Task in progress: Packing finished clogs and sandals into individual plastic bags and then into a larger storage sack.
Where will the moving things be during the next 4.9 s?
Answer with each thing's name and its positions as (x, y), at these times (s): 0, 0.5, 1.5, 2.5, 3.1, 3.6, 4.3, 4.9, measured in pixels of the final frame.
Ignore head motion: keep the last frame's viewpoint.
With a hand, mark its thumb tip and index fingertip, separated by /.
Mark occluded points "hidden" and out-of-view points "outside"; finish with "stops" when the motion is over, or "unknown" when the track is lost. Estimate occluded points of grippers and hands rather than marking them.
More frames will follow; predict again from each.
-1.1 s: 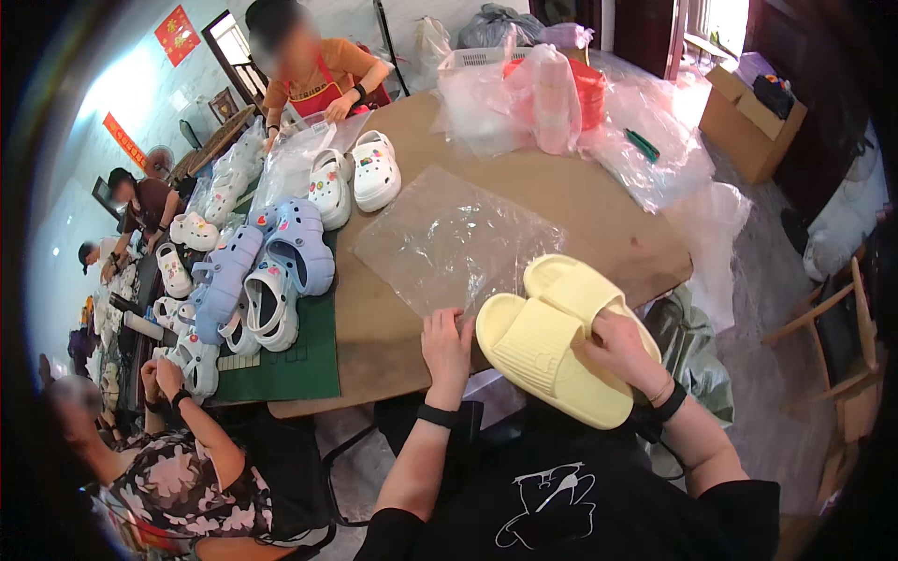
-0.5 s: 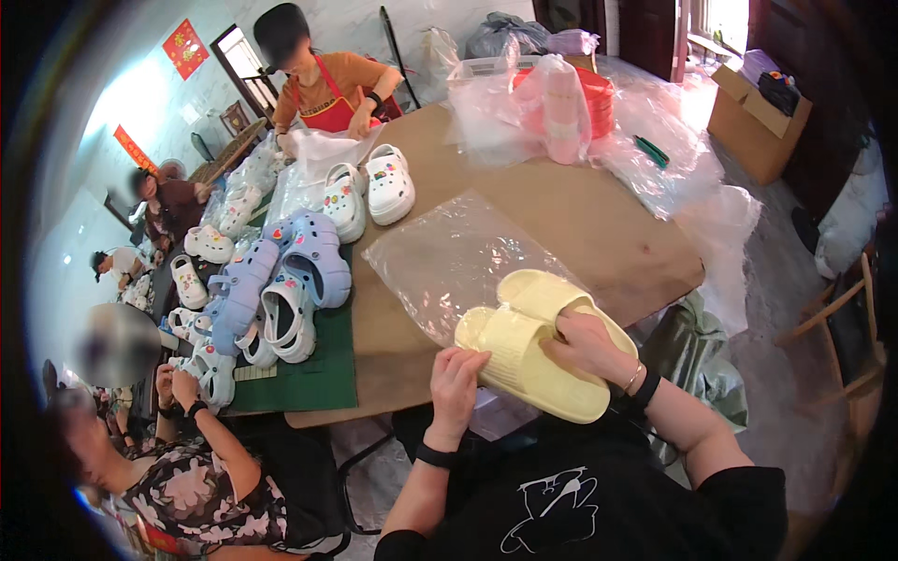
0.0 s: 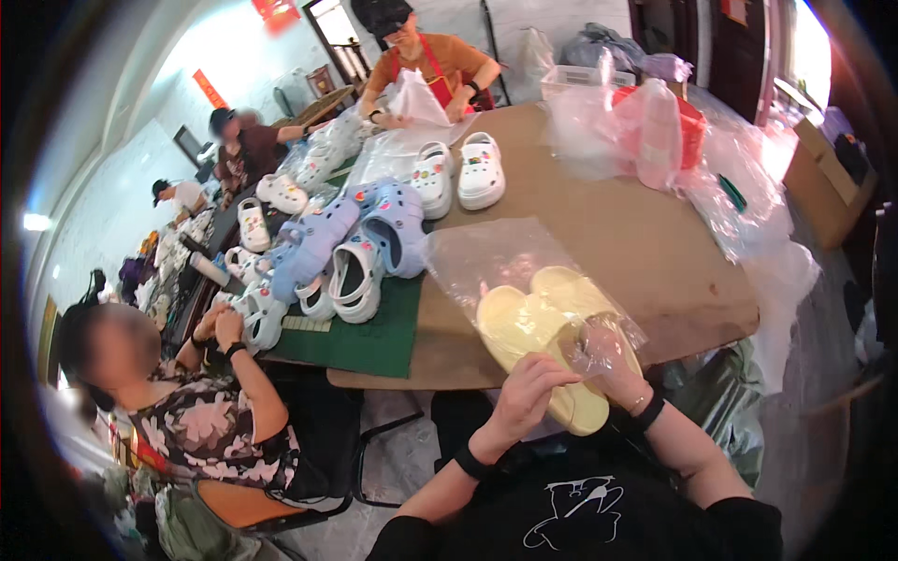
pair of yellow slide sandals: (553, 341) (551, 317) (569, 290) (561, 300) (571, 308) (561, 322) (567, 335) (803, 336)
clear plastic bag: (528, 297) (538, 300) (536, 298) (567, 316) (575, 326) (555, 326) (570, 334) (796, 343)
left hand: (554, 386)/(573, 377) (549, 387)/(570, 379) (581, 376)/(579, 351) (539, 403)/(549, 394) (541, 415)/(549, 389) (509, 382)/(518, 382) (501, 388)/(508, 368) (722, 410)/(740, 372)
right hand: (572, 349)/(582, 344) (559, 321)/(574, 323) (594, 303)/(587, 284) (660, 309)/(667, 308) (668, 336)/(657, 329) (634, 380)/(629, 370) (638, 369)/(635, 362) (785, 390)/(781, 372)

